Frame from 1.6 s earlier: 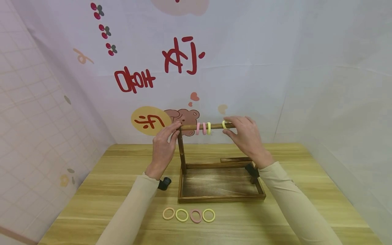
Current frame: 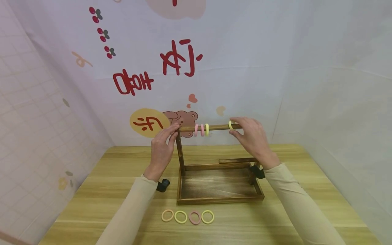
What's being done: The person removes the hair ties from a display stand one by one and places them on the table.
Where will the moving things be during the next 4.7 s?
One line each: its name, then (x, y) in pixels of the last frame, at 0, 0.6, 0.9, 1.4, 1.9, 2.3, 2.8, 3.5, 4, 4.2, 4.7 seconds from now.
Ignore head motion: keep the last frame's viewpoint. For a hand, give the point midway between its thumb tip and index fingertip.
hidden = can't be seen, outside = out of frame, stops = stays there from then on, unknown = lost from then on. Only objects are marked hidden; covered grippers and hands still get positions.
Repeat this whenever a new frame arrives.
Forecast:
yellow hair tie: (230, 125) (234, 125) (235, 126) (238, 125) (243, 125) (244, 128) (241, 138) (239, 150) (236, 157) (236, 162) (233, 174)
right hand: (231, 126) (234, 126) (236, 126) (239, 126) (243, 125) (243, 130) (240, 140) (237, 153) (234, 159) (233, 163) (231, 177)

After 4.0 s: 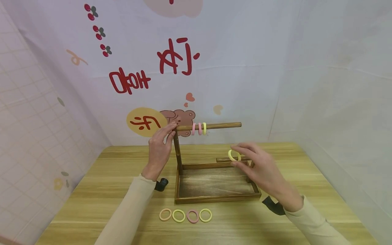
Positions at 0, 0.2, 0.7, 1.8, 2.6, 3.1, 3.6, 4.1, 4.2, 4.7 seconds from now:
yellow hair tie: (234, 156) (234, 160) (231, 172) (225, 188) (221, 196) (219, 203) (219, 208) (218, 211) stops
right hand: (232, 157) (231, 161) (229, 175) (222, 191) (219, 200) (217, 206) (217, 212) (217, 214) stops

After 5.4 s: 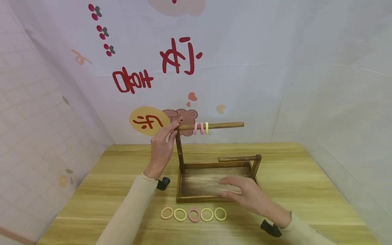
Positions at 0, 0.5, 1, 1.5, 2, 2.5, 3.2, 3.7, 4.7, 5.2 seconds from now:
right hand: (221, 190) (221, 155) (214, 134) (210, 128) (206, 130) (205, 129) (206, 129) (206, 129) (208, 129) (210, 128)

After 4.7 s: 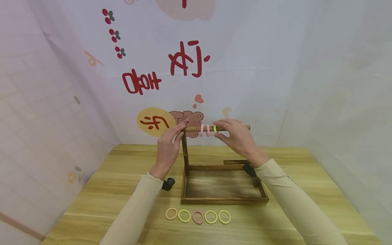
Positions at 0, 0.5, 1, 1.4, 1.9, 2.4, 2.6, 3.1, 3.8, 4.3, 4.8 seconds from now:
yellow hair tie: (215, 129) (218, 129) (219, 128) (220, 128) (222, 128) (224, 128) (226, 128) (227, 127) (232, 127) (236, 128) (239, 127)
right hand: (215, 130) (217, 130) (218, 128) (219, 128) (222, 129) (225, 128) (225, 128) (228, 128) (233, 128) (236, 127) (239, 127)

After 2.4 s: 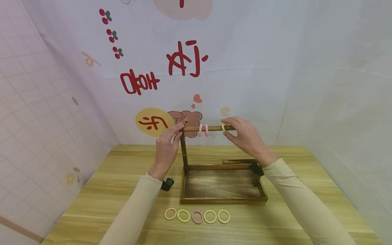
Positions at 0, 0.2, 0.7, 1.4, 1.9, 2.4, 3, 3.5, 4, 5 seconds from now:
yellow hair tie: (223, 128) (224, 128) (226, 127) (231, 127) (234, 127) (237, 127) (239, 127) (242, 126) (246, 126) (253, 135)
right hand: (223, 128) (224, 128) (226, 128) (231, 127) (235, 127) (238, 127) (241, 127) (243, 126) (246, 126) (254, 135)

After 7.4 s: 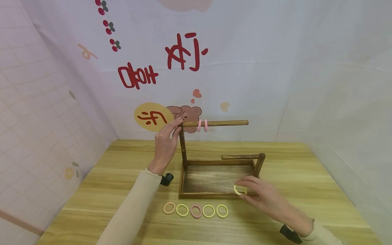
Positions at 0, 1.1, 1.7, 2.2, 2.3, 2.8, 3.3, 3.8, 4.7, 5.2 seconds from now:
yellow hair tie: (240, 189) (236, 203) (236, 207) stops
right hand: (239, 193) (235, 206) (234, 210) (234, 212) (234, 211) (233, 196) (229, 174) (224, 155) (211, 131) (207, 126)

